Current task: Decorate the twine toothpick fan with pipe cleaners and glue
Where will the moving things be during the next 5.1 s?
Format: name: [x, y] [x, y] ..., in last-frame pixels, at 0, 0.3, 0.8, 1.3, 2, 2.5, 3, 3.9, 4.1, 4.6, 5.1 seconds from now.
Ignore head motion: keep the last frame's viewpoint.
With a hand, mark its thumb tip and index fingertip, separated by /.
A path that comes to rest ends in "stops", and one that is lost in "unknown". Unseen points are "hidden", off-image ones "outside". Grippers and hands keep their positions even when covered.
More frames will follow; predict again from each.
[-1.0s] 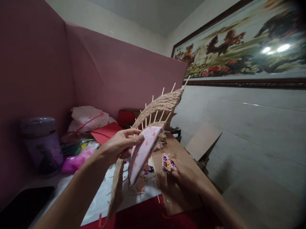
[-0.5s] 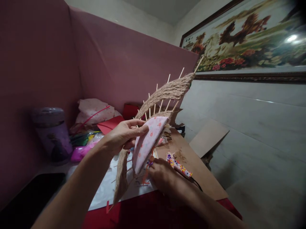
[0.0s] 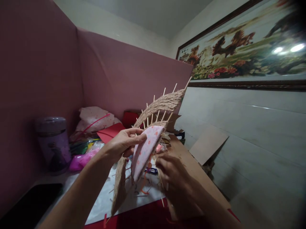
thin wooden stick: hidden [172, 147] [170, 144] [177, 164] [214, 167] [199, 162] [189, 160] [182, 146] [182, 146] [184, 145] [189, 142]
left hand: [147, 136]/[147, 136] [148, 137]/[147, 137] [148, 138]/[148, 138] [151, 139]/[149, 139] [151, 139]/[149, 138] [151, 138]/[149, 138] [151, 139]/[149, 138] [151, 140]/[150, 139] [151, 140]/[150, 139] [152, 140]/[150, 140] [152, 141]/[151, 141]

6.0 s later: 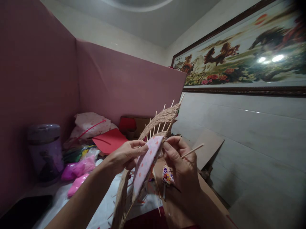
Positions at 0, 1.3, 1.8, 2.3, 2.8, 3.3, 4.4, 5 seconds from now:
twine and toothpick fan: [148, 143] [147, 142] [143, 150] [141, 151] [138, 144] [139, 132] stops
thin wooden stick: [188, 153] [187, 160] [174, 156] [164, 152] [155, 150] [153, 175] [163, 168] [172, 163]
left hand: [148, 147]/[149, 149] [146, 145]/[147, 149] [144, 142]/[149, 144] [140, 140]/[147, 141] [133, 131]/[140, 132] [139, 137]/[140, 136] [140, 139]/[141, 135] [141, 139]/[143, 135]
right hand: [166, 143]/[167, 144] [167, 148]/[167, 149] [157, 156]/[156, 153] [156, 152]/[149, 156] [158, 153]/[156, 157] [147, 152]/[142, 138] [149, 146]/[146, 142] [149, 148]/[149, 148]

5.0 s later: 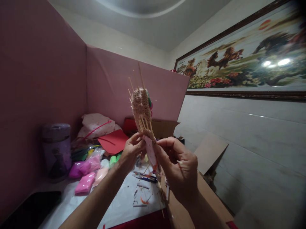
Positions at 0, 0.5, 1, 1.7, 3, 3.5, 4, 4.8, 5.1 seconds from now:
twine and toothpick fan: [147, 132] [149, 134] [151, 135] [152, 136] [151, 137] [151, 137] stops
thin wooden stick: [178, 163] [180, 161] [178, 166] [173, 177] [158, 195] [170, 180] [170, 184] [169, 191] [163, 186]
left hand: [147, 139]/[148, 136] [147, 141]/[149, 137] [148, 142]/[150, 139] [150, 143]/[152, 140] [151, 145]/[152, 141] [151, 146]/[152, 143] [152, 147]/[153, 145] stops
right hand: [156, 147]/[155, 148] [156, 150]/[157, 151] [158, 152]/[160, 153] [161, 153]/[161, 153] [164, 158]/[161, 151] [165, 154]/[163, 155] [165, 153]/[166, 158] [166, 157]/[163, 156] [166, 154]/[166, 157]

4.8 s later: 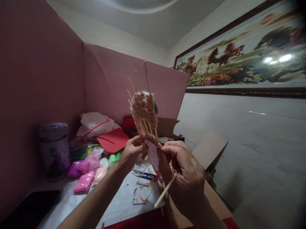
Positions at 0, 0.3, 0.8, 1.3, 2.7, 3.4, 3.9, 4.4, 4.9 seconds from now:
thin wooden stick: [166, 190] [160, 185] [158, 196] [155, 179] [154, 181] [160, 207] [170, 189] [176, 178] [165, 185]
right hand: [164, 155]/[161, 155] [163, 153]/[163, 156] [162, 157]/[162, 151] [164, 153]/[164, 155] [162, 152]/[163, 153] [164, 164]/[162, 152] [164, 154]/[163, 151] [162, 153]/[163, 154] [165, 152]/[165, 154]

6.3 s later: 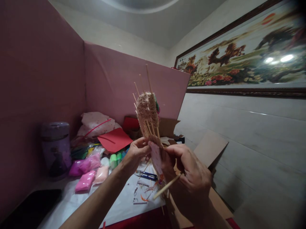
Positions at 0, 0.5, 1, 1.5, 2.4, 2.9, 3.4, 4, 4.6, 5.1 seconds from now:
twine and toothpick fan: [153, 137] [153, 137] [153, 137] [153, 137] [154, 137] [150, 135] [151, 134] [146, 134] [139, 135] [140, 137]
thin wooden stick: [167, 186] [174, 190] [177, 186] [156, 180] [158, 178] [149, 192] [158, 193] [148, 190] [164, 223] [172, 161]
left hand: [154, 146]/[154, 146] [154, 146]/[156, 146] [154, 146]/[157, 144] [155, 148]/[154, 146] [155, 147]/[155, 145] [152, 144]/[153, 143] [152, 144]/[154, 144] [148, 140]/[151, 139] [137, 133]/[141, 137] [129, 131]/[137, 132]
right hand: [166, 155]/[165, 155] [167, 155]/[165, 157] [165, 153]/[165, 157] [166, 154]/[166, 155] [166, 151]/[166, 155] [164, 161]/[158, 147] [166, 159]/[159, 145] [158, 159]/[152, 141] [142, 195]/[136, 185] [161, 156]/[153, 161]

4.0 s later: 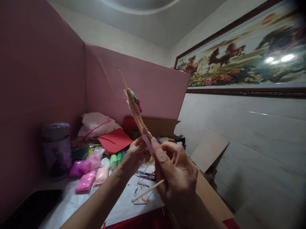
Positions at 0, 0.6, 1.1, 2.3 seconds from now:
twine and toothpick fan: [146, 134] [140, 135] [140, 137] [150, 128]
thin wooden stick: [148, 190] [164, 223] [173, 161] hidden
left hand: [148, 141]/[151, 140] [137, 133]/[142, 137] [129, 131]/[137, 132] [141, 149]/[145, 138]
right hand: [158, 159]/[152, 141] [143, 195]/[137, 185] [161, 156]/[153, 161] [161, 143]/[160, 144]

